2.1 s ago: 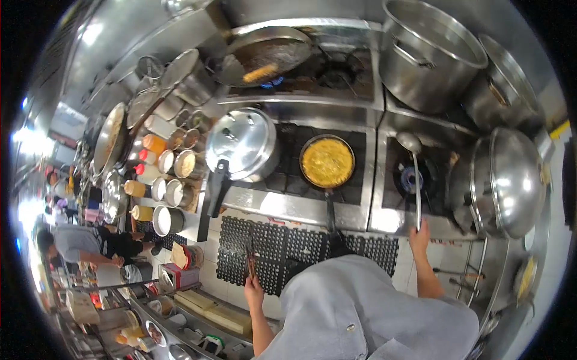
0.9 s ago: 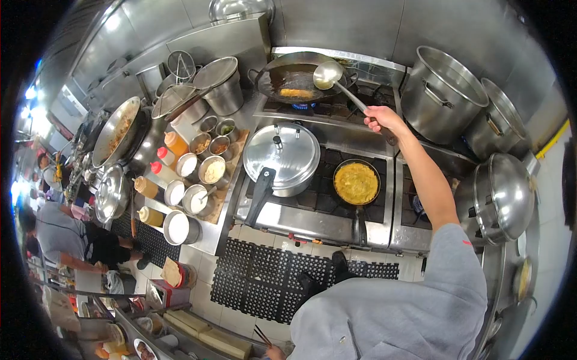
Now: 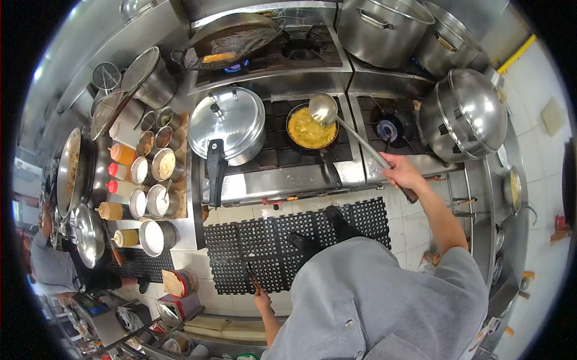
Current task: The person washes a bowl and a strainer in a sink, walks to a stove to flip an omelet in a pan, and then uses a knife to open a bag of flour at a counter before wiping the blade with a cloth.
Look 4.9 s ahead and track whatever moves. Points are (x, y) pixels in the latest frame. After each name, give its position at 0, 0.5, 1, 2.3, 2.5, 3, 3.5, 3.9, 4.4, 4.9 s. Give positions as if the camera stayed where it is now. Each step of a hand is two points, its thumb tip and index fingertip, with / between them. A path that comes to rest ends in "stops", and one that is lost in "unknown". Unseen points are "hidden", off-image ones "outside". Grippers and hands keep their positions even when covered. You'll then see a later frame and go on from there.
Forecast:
long steel ladle: (358, 139) (355, 135) (402, 131) (401, 136) stops
wooden chopstick: (255, 283) (271, 252) (325, 170) (317, 137) (324, 125) (324, 129) (284, 151) (286, 157) (319, 141) (314, 202)
wooden chopstick: (258, 283) (274, 251) (328, 171) (347, 103) (343, 100) (342, 90) (322, 100) (324, 108) (352, 102) (340, 189)
left hand: (261, 287)/(264, 289) (279, 260)/(282, 262) (339, 180)/(338, 180) (317, 141)/(314, 143) (322, 132)/(320, 134) (321, 134)/(318, 135) (295, 128)/(292, 131) (299, 137)/(297, 140) (317, 145)/(314, 148) (321, 210)/(320, 205)
right hand: (383, 170)/(376, 153) (392, 182)/(393, 164) (409, 159)/(413, 147) (360, 94)/(359, 95) (356, 94)/(356, 95) (353, 83)/(353, 84) (340, 95)/(340, 96) (340, 101)/(340, 101) (368, 92)/(367, 93) (358, 196)/(352, 193)

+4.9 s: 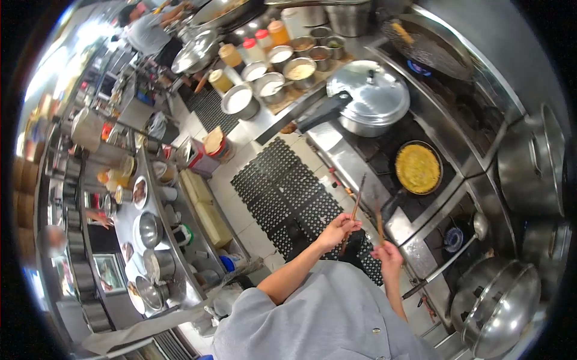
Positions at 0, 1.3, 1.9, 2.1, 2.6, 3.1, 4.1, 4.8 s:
wooden chopstick: (355, 209) (302, 102) hidden hidden hidden hidden hidden hidden
wooden chopstick: (380, 225) (304, 101) hidden hidden hidden hidden hidden hidden
left hand: (352, 219)/(356, 216) (224, 227)/(225, 227) (207, 231)/(204, 228) (189, 253)/(185, 251) (176, 306)/(176, 306) (174, 318)/(175, 318) (154, 238)/(158, 238) (148, 228)/(153, 228)
right hand: (382, 245)/(382, 239) (308, 102)/(317, 106) (256, 149)/(260, 144) (197, 197)/(200, 196) (149, 256)/(154, 254) (158, 263)/(160, 262) (120, 234)/(118, 232) (124, 241)/(122, 238)

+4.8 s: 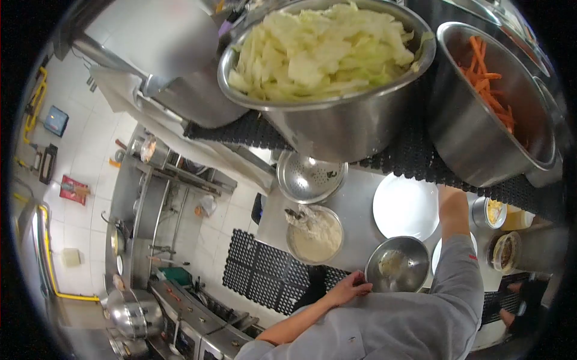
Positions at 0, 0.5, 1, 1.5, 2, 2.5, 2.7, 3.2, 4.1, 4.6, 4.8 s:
steel pot of batter: (315, 234) (315, 234) (309, 237) (205, 252) (195, 255) (216, 237) (245, 233) (283, 227) (342, 240) (364, 245) (364, 245)
steel mixing bowl: (397, 265) (397, 265) (397, 265) (397, 265) (397, 265) (397, 265) (397, 265) (397, 265) (400, 316) (316, 309) (324, 296)
pink rag: hidden hidden (369, 197) (358, 219) (266, 210) (303, 229) (340, 231) (433, 133) stops
left hand: (371, 282)/(368, 281) (358, 274)/(357, 274) (289, 254)/(291, 252) (196, 264)/(197, 258) (188, 268)/(189, 263) (204, 249)/(204, 245) (228, 242)/(225, 241) (265, 239)/(264, 236) (318, 248)/(319, 241) (300, 296)/(306, 290) (296, 288)/(301, 283)
right hand: (442, 142)/(448, 138) (497, 136)/(486, 119) (384, 222)/(383, 212) (320, 221)/(334, 208) (247, 216)/(245, 206) (271, 244)/(270, 232) (317, 249)/(319, 238) (455, 232)/(463, 233) (396, 344)/(397, 347) (308, 339)/(307, 342) (321, 359)/(325, 356)

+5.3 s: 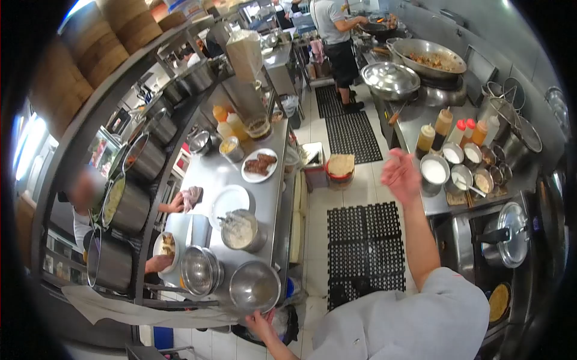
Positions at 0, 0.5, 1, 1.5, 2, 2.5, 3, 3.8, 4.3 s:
left hand: (256, 307)/(254, 307) (259, 307)/(256, 307) (259, 319)/(262, 316) (279, 319)/(284, 317) (314, 288)/(315, 286) (294, 250)/(297, 248) (285, 225)/(288, 224) (300, 133)/(301, 136) (297, 132)/(299, 136)
right hand: (410, 156)/(389, 152) (367, 253)/(363, 257) (358, 227)/(355, 229) (370, 177)/(363, 178) (359, 169)/(354, 170) (336, 149)/(332, 151) (327, 151)/(325, 155) (315, 53)/(308, 54) (330, 31)/(326, 32)

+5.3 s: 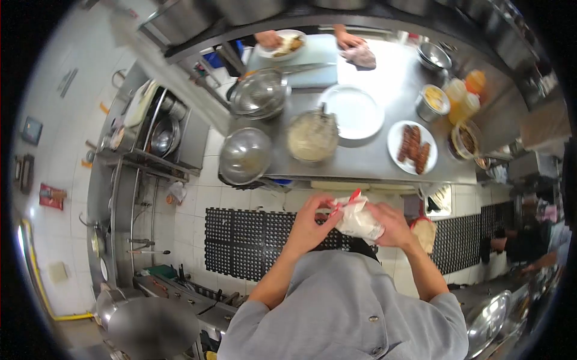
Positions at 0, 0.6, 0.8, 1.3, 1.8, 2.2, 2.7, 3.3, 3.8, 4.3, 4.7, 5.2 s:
steel mixing bowl: (245, 155) (245, 155) (245, 155) (245, 155) (245, 155) (254, 165) (379, 165) (368, 151) stops
white and red flour bag: (357, 219) (203, 232) (198, 226) (164, 218) (148, 183) (162, 144) (220, 123) (214, 113) (212, 114) (215, 119) (221, 123) (218, 128)
orange-handled knife: (288, 69) (288, 69) (288, 69) (288, 69) (288, 69) (288, 69) (288, 69) hidden hidden hidden (326, 59) (325, 86)
left hand: (336, 212)/(331, 199) (224, 236)/(229, 238) (225, 232)/(229, 232) (180, 225)/(178, 222) (165, 191)/(165, 189) (162, 153)/(163, 154) (209, 122)/(207, 122) (201, 126)/(199, 126) (207, 134)/(203, 130) (208, 124)/(209, 122) (207, 119)/(208, 116) (203, 112)/(201, 109)
right hand: (369, 229)/(365, 201) (230, 221)/(232, 212) (216, 233)/(218, 233) (183, 219)/(185, 217) (218, 193)/(222, 181) (276, 176)/(282, 176) (386, 189)/(388, 193) (292, 66)/(295, 64) (258, 56)/(262, 52) (273, 61)/(276, 58) (312, 53)/(312, 45) (330, 91)/(327, 82)

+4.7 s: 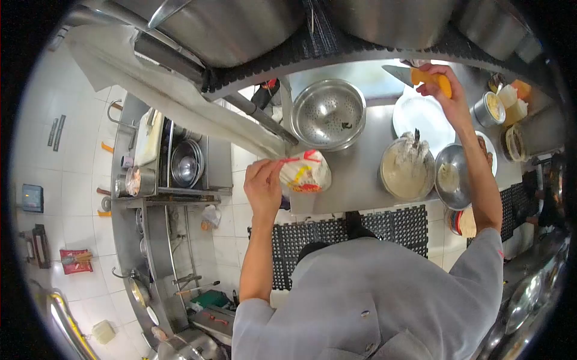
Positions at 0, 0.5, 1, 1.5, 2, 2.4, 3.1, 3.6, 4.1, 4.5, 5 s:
orange-handled knife: (415, 76) (407, 104) (378, 185) (314, 179) (310, 206) (303, 204) (293, 236) (291, 231) (251, 191) (226, 165) (223, 173)
long white cloth: (167, 94) (167, 94) (167, 94) (167, 94) (167, 94) (167, 94) (167, 94) (167, 94) (177, 142) (164, 183) (151, 179)
left hand: (281, 168)/(281, 164) (273, 161)/(269, 156) (281, 166)/(278, 158) (285, 172)/(286, 169) (284, 170)/(287, 167) (282, 167)/(282, 165) (230, 168)/(231, 163) (246, 152)/(238, 133) (222, 169)/(231, 173) (222, 194)/(226, 184) (220, 187)/(225, 183)
right hand: (428, 84)/(427, 72) (443, 130)/(429, 112) (371, 234)/(380, 213) (301, 229)/(315, 205) (307, 241)/(316, 220) (302, 246)/(307, 223) (289, 275)/(295, 253) (282, 252)/(288, 241) (249, 243)/(250, 227) (227, 203)/(227, 189) (227, 209)/(222, 194)

